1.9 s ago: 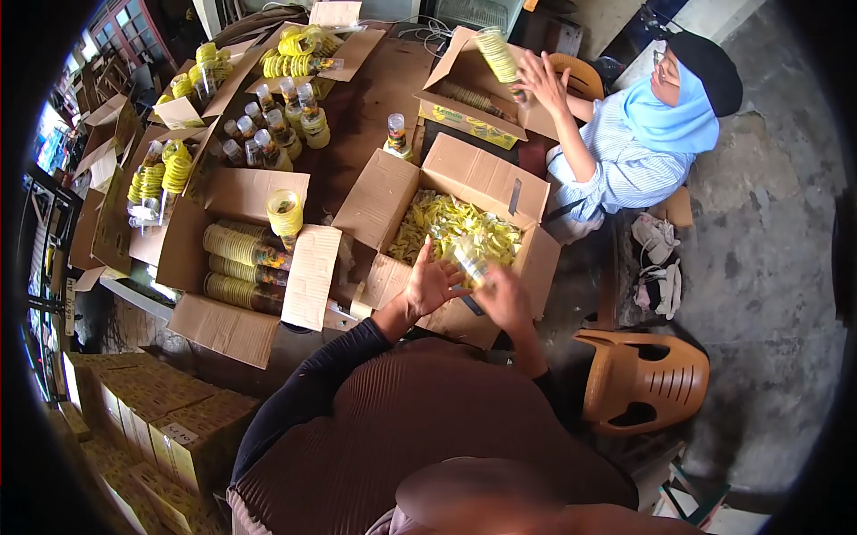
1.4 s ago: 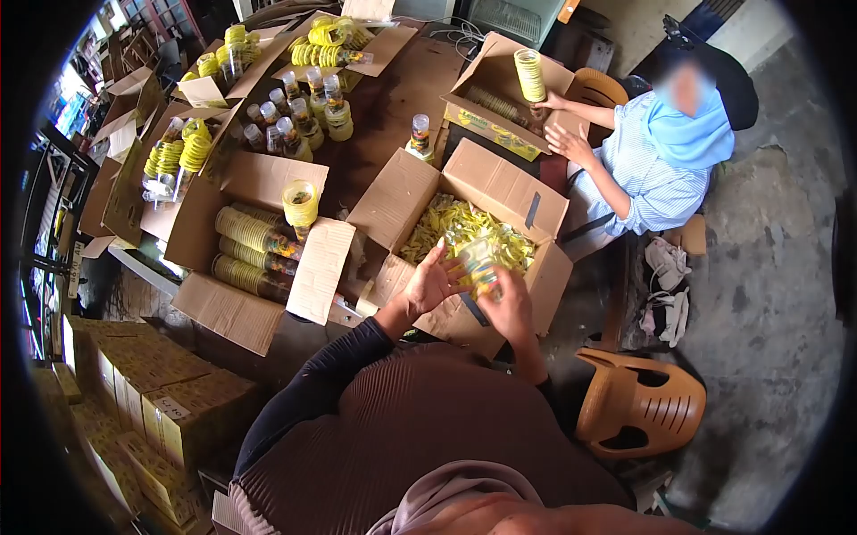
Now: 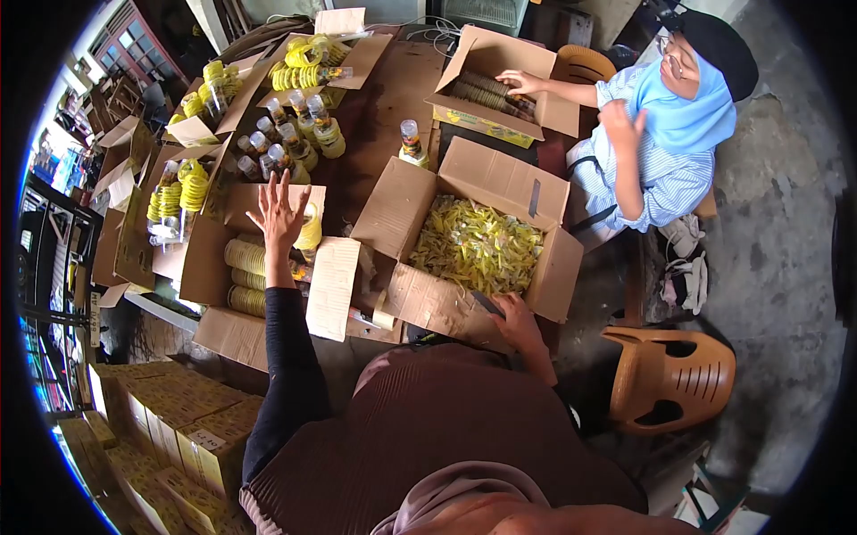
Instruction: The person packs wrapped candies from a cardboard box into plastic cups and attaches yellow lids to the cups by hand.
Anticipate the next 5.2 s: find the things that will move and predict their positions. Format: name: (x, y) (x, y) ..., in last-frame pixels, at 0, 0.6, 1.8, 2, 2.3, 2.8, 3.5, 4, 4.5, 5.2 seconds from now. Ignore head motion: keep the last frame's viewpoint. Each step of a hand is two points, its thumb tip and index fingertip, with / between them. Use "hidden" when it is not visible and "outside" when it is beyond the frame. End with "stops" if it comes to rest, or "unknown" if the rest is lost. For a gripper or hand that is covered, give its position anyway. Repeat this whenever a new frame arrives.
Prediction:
clear printed plastic cup with yellow rim: hidden hidden (285, 141) (310, 149) (399, 198) (470, 256) (520, 263) (514, 287) (529, 283) (533, 308)
clear printed plastic cup with yellow rim: hidden hidden (270, 143) (292, 152) (377, 200) (445, 257) (432, 258) (430, 259) (434, 254) (423, 259)
short stack of yellow-rimmed cups: hidden hidden (349, 159) (368, 154) stops
left hand: (311, 192)/(291, 174) (317, 190)/(303, 179) (268, 139)/(262, 129) (285, 152)/(279, 138) (364, 202)/(364, 186) (448, 269)/(438, 242) (419, 269)/(405, 251) (416, 281)/(420, 257) (427, 280)/(432, 257) (513, 315)/(504, 295)
right hand: (491, 313)/(496, 293) (501, 318)/(508, 300) (504, 315)/(511, 299) (502, 315)/(509, 299) (491, 302)/(497, 285) (485, 266)/(488, 266) (533, 259)/(530, 259) (537, 288)/(532, 289) (544, 292)/(537, 293) (555, 309)/(561, 314)

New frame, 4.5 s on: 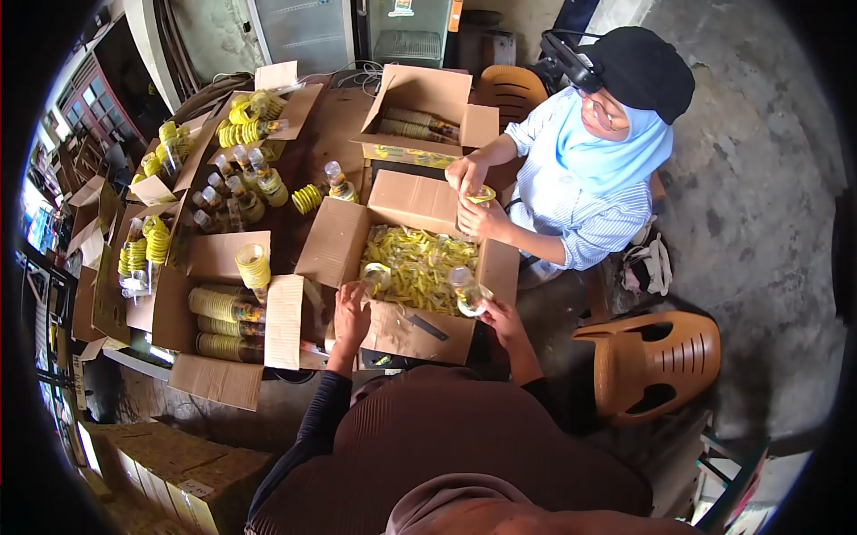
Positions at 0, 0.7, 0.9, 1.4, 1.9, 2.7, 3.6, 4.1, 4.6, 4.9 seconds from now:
clear printed plastic cup with yellow rim: (466, 292) (470, 313) (488, 318) (502, 323) (470, 345) (425, 337) (459, 335) (443, 337) (336, 315) (285, 275)
left hand: (366, 302)/(366, 279) (446, 320)/(435, 302) (462, 324)/(454, 314) (487, 343)/(472, 325) (487, 357)/(455, 334) (441, 356)/(419, 326) (472, 351)/(458, 328) (454, 348)/(433, 328) (352, 317)/(330, 298) (300, 279)/(275, 258)
right hand: (481, 297)/(476, 300) (492, 310)/(502, 315) (507, 316)/(515, 316) (522, 330)/(524, 321) (487, 348)/(483, 341) (433, 320)/(435, 316) (460, 322)/(463, 314) (453, 272)/(452, 274) (434, 272)/(435, 258) (428, 270)/(433, 264)

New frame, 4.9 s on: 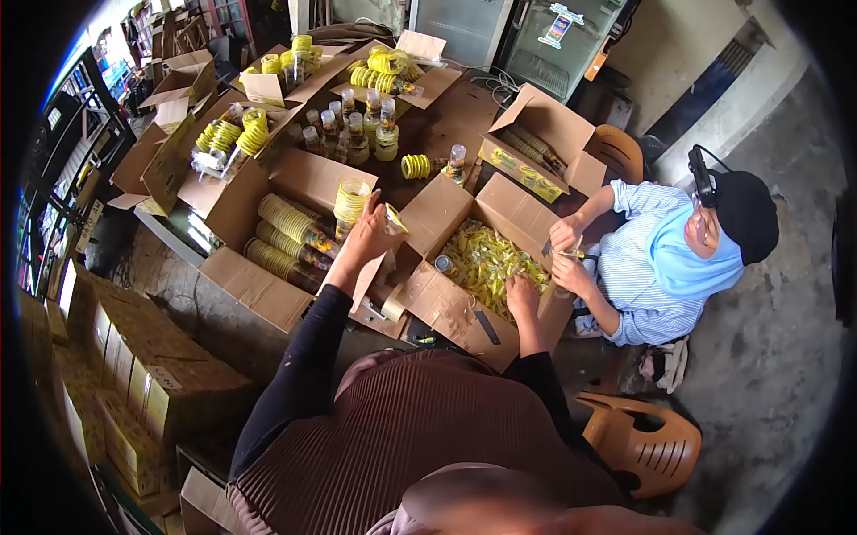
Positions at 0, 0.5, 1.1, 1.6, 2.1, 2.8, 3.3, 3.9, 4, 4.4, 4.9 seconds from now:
clear printed plastic cup with yellow rim: (388, 222) (351, 237) (341, 247) (339, 249) (343, 248) (421, 280) (474, 294) (483, 321) (482, 328) (499, 343) (501, 333)
left hand: (401, 233)/(385, 203) (358, 247)/(349, 223) (345, 256)/(341, 229) (341, 259)/(342, 227) (347, 257)/(344, 232) (430, 297)/(425, 267) (481, 312)/(478, 283) (486, 340)/(479, 303) (489, 347)/(480, 309) (502, 359)/(496, 331) (503, 346)/(496, 326)
right hand: (509, 278)/(514, 275) (435, 247)/(434, 242) (364, 208)/(364, 209) (382, 194)/(383, 194) (465, 237)/(467, 230) (487, 283)/(494, 277) (483, 315)/(487, 298) (492, 312)/(496, 306) (489, 317)/(492, 312) (504, 331)/(508, 326) (502, 315)/(505, 316)

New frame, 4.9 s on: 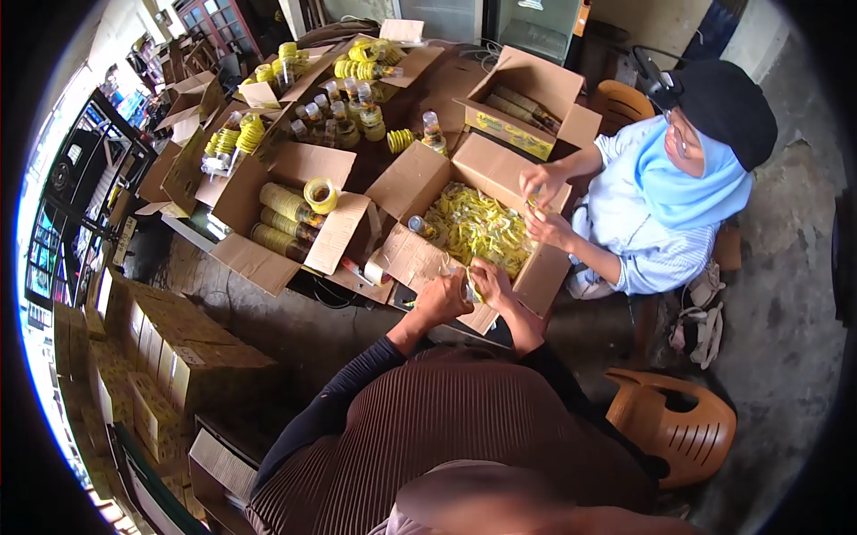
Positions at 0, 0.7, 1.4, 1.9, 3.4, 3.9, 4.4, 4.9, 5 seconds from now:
clear printed plastic cup with yellow rim: (467, 286) (443, 288) (466, 290) (442, 272) (457, 290) (405, 249) (411, 237) (440, 258) (443, 262)
left hand: (468, 299)/(461, 278) (455, 309)/(445, 282) (468, 306)/(466, 281) (456, 294)/(440, 255) (460, 304)/(451, 282) (415, 261)/(404, 238) (415, 252)/(410, 217) (435, 276)/(447, 241) (438, 278)/(453, 240)
right hand: (468, 267)/(473, 269) (451, 277)/(450, 267) (477, 264)/(479, 267) (488, 249)/(487, 240) (459, 273)/(466, 269) (474, 229)/(479, 231) (463, 231)/(472, 225) (446, 249)/(456, 244) (451, 253)/(460, 248)

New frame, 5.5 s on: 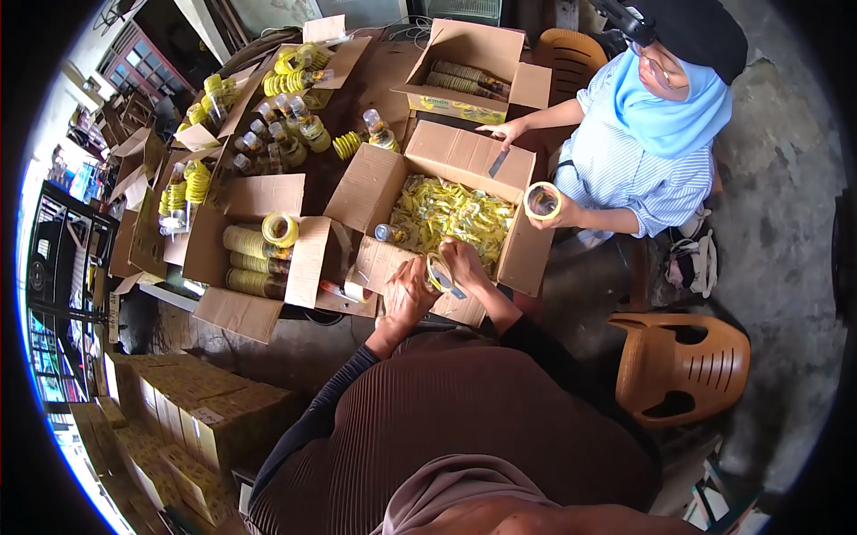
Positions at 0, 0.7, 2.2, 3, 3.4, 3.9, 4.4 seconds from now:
clear printed plastic cup with yellow rim: (437, 274) (410, 281) (412, 251) (428, 283) (410, 269) stops
small grey knife blade: (454, 289) (454, 289) (460, 264) (463, 267) (459, 276) (449, 272) (460, 276)
left hand: (439, 283)/(426, 259) (431, 289)/(404, 263) (433, 257)/(401, 231) (432, 266)/(418, 255) (429, 273)/(402, 249) (424, 295)/(415, 246) (423, 281)/(421, 260)
right hand: (443, 243)/(443, 250) (478, 241)/(476, 227) (453, 257)/(455, 251) (462, 271)/(467, 254) (454, 260)/(456, 250) (430, 252)/(431, 252) (464, 275)/(470, 262)

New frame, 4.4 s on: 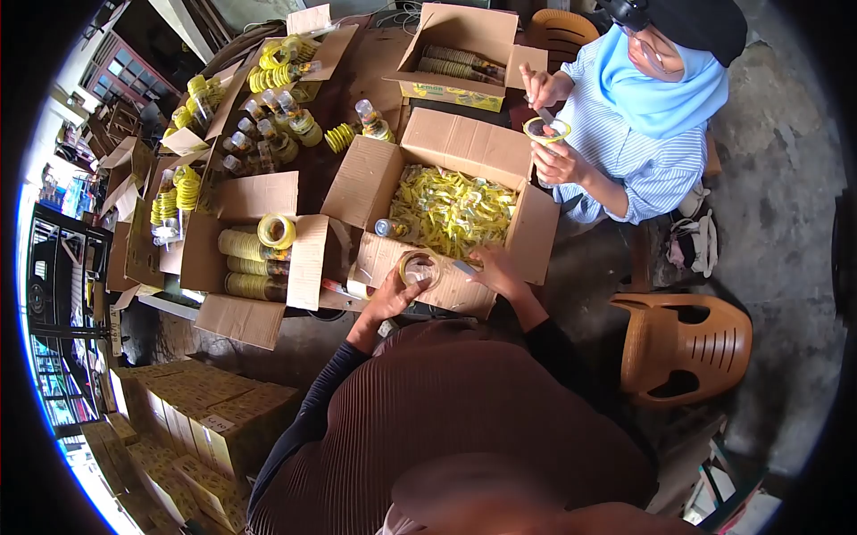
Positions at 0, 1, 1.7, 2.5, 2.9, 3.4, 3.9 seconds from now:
clear printed plastic cup with yellow rim: (419, 272) (423, 277) (414, 274) (430, 266) (445, 277) (446, 281) (432, 277)
small grey knife blade: (465, 267) (467, 266) (455, 262) (468, 254) (466, 271) (461, 272) (444, 264)
left hand: (429, 279)/(426, 256) (434, 279)/(436, 259) (426, 274)/(430, 255) (421, 258)/(417, 245) (425, 263)/(434, 257) (433, 270)/(436, 259) (432, 274)/(426, 255)
right hand: (469, 268)/(475, 253) (472, 271)/(470, 264) (461, 267)/(461, 262) (473, 254)/(474, 248) (474, 273)/(478, 270) (472, 273)/(476, 270) (451, 262)/(454, 261)

